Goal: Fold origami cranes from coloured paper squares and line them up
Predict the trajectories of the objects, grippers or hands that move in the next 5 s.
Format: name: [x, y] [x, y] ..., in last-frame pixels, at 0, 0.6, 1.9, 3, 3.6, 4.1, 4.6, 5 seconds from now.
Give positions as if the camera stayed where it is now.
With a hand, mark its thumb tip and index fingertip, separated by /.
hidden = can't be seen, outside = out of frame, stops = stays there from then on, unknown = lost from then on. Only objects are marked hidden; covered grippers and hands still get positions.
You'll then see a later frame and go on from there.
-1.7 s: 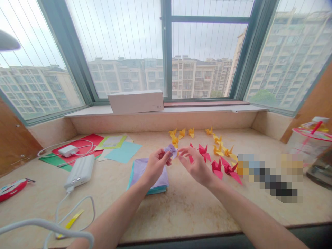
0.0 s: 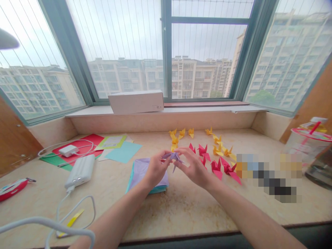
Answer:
purple origami paper: [174, 157] [176, 154] [177, 158] [171, 144] [174, 150] [175, 152] [176, 155] [176, 157]
left hand: [173, 157]/[174, 156] [173, 154]/[174, 155] [173, 158]/[176, 159] [172, 152]/[173, 149] [175, 154]/[172, 152] [176, 156]/[172, 154] stops
right hand: [176, 164]/[175, 153] [184, 151]/[181, 151] [181, 154]/[181, 151] [180, 160]/[174, 156] [180, 158]/[178, 151] [179, 159]/[176, 154] [182, 156]/[175, 149] [181, 155]/[182, 141]

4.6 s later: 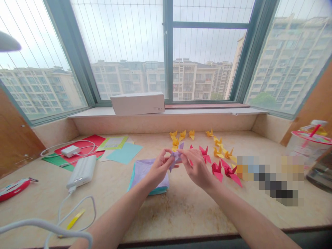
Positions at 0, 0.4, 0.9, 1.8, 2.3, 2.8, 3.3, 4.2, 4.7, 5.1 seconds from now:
purple origami paper: [176, 156] [176, 158] [177, 155] [175, 150] [175, 148] [177, 151] [173, 154] [179, 156] [179, 152] [179, 151]
left hand: [176, 157]/[173, 156] [176, 157]/[174, 157] [174, 154]/[175, 157] [173, 153]/[172, 154] [172, 152]/[170, 155] [174, 155]/[175, 152] [176, 156]/[176, 159] [180, 163]/[181, 157] [176, 158]/[176, 147] [176, 158]/[176, 147]
right hand: [182, 157]/[176, 150] [182, 156]/[183, 143] [183, 156]/[183, 157] [182, 155]/[181, 153] [181, 154]/[178, 151] [186, 150]/[186, 148] [181, 155]/[182, 150] [185, 153]/[184, 154] [188, 149]/[187, 150] [190, 147]/[188, 148]

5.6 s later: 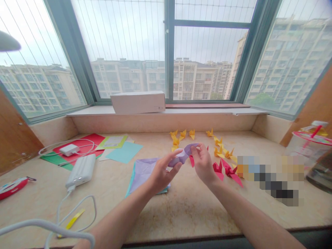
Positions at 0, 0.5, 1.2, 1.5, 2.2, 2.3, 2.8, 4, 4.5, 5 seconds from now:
purple origami paper: [183, 155] [183, 151] [174, 150] [173, 152] [172, 161] [173, 162] [181, 157] [176, 152] [174, 160] [176, 157]
left hand: [180, 164]/[182, 152] [178, 160]/[179, 149] [177, 156]/[174, 149] [173, 155]/[177, 152] [174, 159]/[178, 160] [175, 161]/[178, 161] [173, 156]/[174, 158] [172, 153]/[173, 154] [175, 156]/[176, 155] [176, 163]/[178, 157]
right hand: [192, 145]/[191, 147] [196, 145]/[195, 146] [184, 160]/[181, 159] [179, 165]/[178, 165] [180, 163]/[175, 160] [180, 162]/[176, 158] [188, 150]/[186, 153] [188, 153]/[183, 147] [176, 165]/[178, 148] [184, 156]/[179, 153]

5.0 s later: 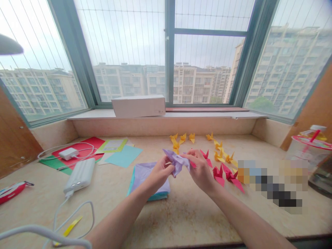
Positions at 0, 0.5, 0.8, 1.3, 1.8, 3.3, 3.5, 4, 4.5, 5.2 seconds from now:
purple origami paper: [177, 161] [177, 159] [176, 158] [175, 160] [173, 168] [178, 161] [179, 162] [177, 161] [176, 160] [176, 166]
left hand: [177, 167]/[178, 161] [177, 162]/[176, 159] [180, 165]/[177, 157] [178, 165]/[170, 151] [167, 168]/[177, 163] [177, 164]/[176, 165] [176, 164]/[176, 167] [168, 162]/[173, 160] [170, 157]/[171, 160] [176, 163]/[173, 171]
right hand: [185, 161]/[179, 157] [185, 161]/[183, 160] [181, 162]/[182, 154] [181, 163]/[181, 161] [179, 166]/[179, 155] [187, 156]/[185, 159] [189, 152]/[187, 157] [182, 159]/[183, 157] [187, 155]/[183, 153] [187, 159]/[185, 161]

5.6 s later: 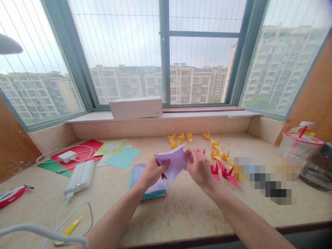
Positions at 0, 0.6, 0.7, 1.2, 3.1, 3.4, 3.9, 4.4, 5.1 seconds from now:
purple origami paper: [173, 163] [172, 158] [169, 159] [149, 180] [149, 180] [150, 180] [156, 184] [164, 181] [147, 178]
stack of purple and teal paper squares: [147, 181] [147, 181] [147, 181] [147, 181] [152, 170] [153, 174] [158, 177] [164, 176] [146, 180]
left hand: [173, 160]/[169, 168] [161, 151]/[162, 152] [158, 150]/[158, 150] [143, 166]/[148, 163] [150, 167]/[143, 161] [146, 163]/[143, 166] [150, 164]/[150, 172] [155, 156]/[156, 162] [145, 160]/[140, 166]
right hand: [186, 155]/[185, 155] [186, 150]/[188, 144] [183, 154]/[185, 148] [157, 177]/[153, 176] [163, 163]/[165, 154] [164, 162]/[165, 159] [171, 157]/[172, 163] [179, 150]/[175, 155] [166, 169]/[163, 163]

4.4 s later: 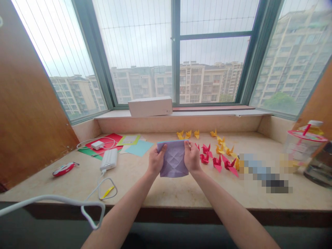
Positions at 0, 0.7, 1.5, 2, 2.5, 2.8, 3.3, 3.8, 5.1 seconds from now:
purple origami paper: [174, 160] [161, 161] [156, 161] stops
stack of purple and teal paper squares: [174, 159] [159, 163] [156, 164] stops
left hand: [167, 145]/[167, 150] [158, 148]/[154, 153] [168, 165]/[163, 167] [177, 146]/[175, 144] [176, 146]/[176, 147] [175, 146]/[175, 144] [176, 150]/[179, 150] [177, 151]/[179, 151] [178, 148]/[177, 151]
right hand: [186, 141]/[183, 146] [175, 156]/[173, 152] [181, 150]/[180, 152] [181, 152]/[179, 151] [189, 149]/[184, 149] [190, 148]/[187, 148] [180, 156]/[179, 151] [188, 146]/[187, 144] [182, 154]/[178, 152]

